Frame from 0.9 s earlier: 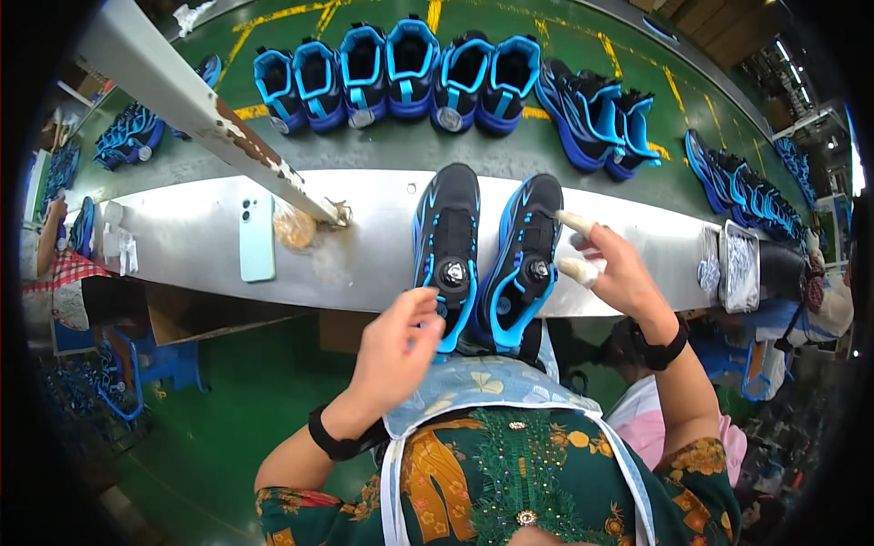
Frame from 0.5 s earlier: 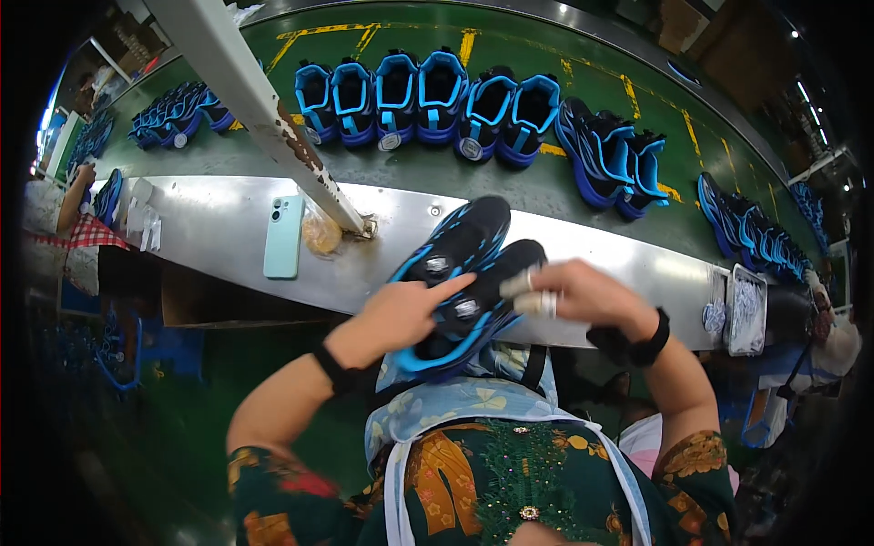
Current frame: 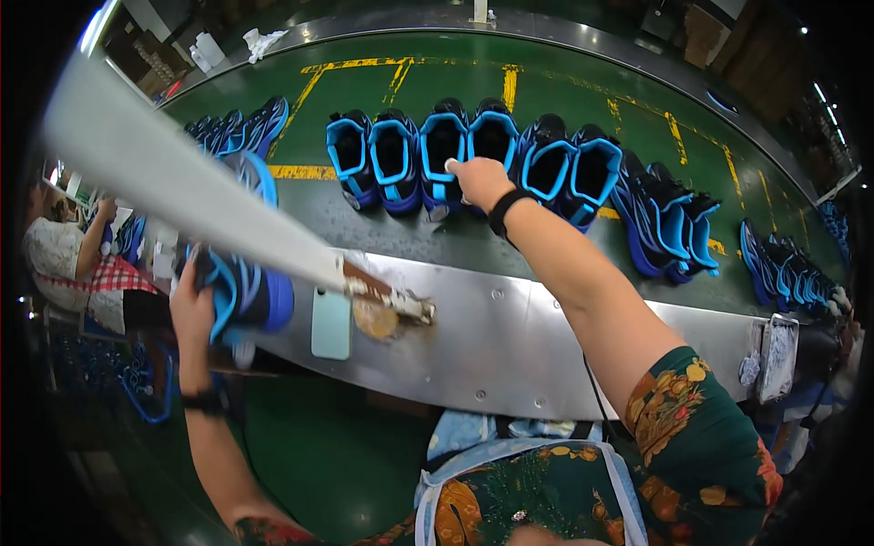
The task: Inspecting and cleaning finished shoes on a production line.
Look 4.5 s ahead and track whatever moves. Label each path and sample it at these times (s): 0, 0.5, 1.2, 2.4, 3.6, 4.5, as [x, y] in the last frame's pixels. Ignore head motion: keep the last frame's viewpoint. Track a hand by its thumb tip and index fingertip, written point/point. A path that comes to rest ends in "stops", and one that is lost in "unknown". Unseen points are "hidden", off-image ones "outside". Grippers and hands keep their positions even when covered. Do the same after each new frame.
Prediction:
pair of black and blue sneakers: [246, 273] [281, 142] [301, 158] stops
black and blue dial sneaker: [351, 160] [351, 160] [394, 184] [536, 324] [529, 329] [524, 368]
black and blue dial sneaker: [396, 161] [396, 161] [453, 175] [571, 369] [571, 388] [585, 386]
pair of black and blue sneakers: [467, 153] [624, 162] [614, 187] stops
pair of black and blue sneakers: [569, 171] [687, 178] [683, 202] stops
left hand: [202, 289]/[197, 249] [265, 151]/[259, 123] [316, 356]/[322, 345] [556, 403]/[551, 411] [524, 358]/[530, 368] [538, 385]/[544, 366]
right hand: [462, 192]/[453, 174] [664, 199]/[643, 177] [428, 208]/[432, 195] [581, 384]/[560, 371] [553, 346]/[520, 329] [590, 413]/[595, 386]

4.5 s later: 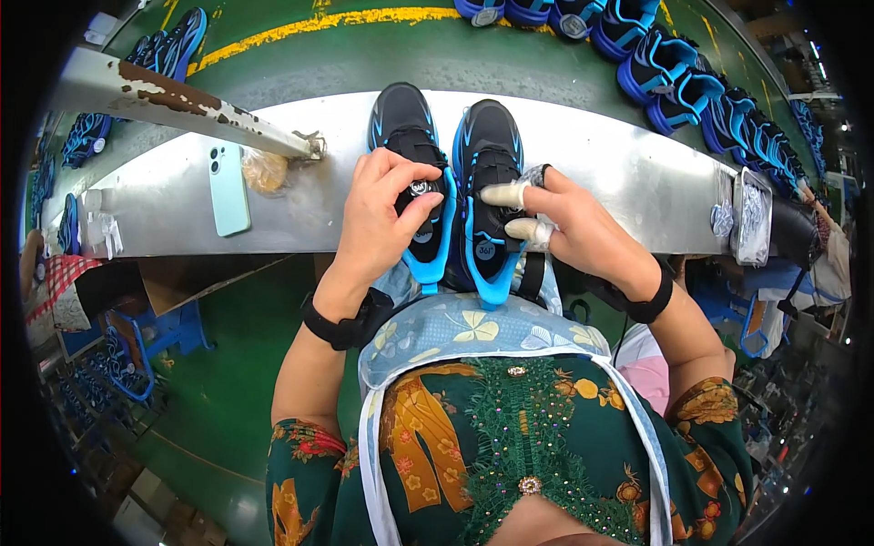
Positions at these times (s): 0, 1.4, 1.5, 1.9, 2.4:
black and blue dial sneaker: [410, 180] [416, 183] [416, 181] [422, 180] [429, 178]
right hand: [503, 230]/[503, 194] [509, 226]/[524, 201] [503, 245]/[511, 214] [503, 232]/[505, 196] [509, 239]/[513, 201]

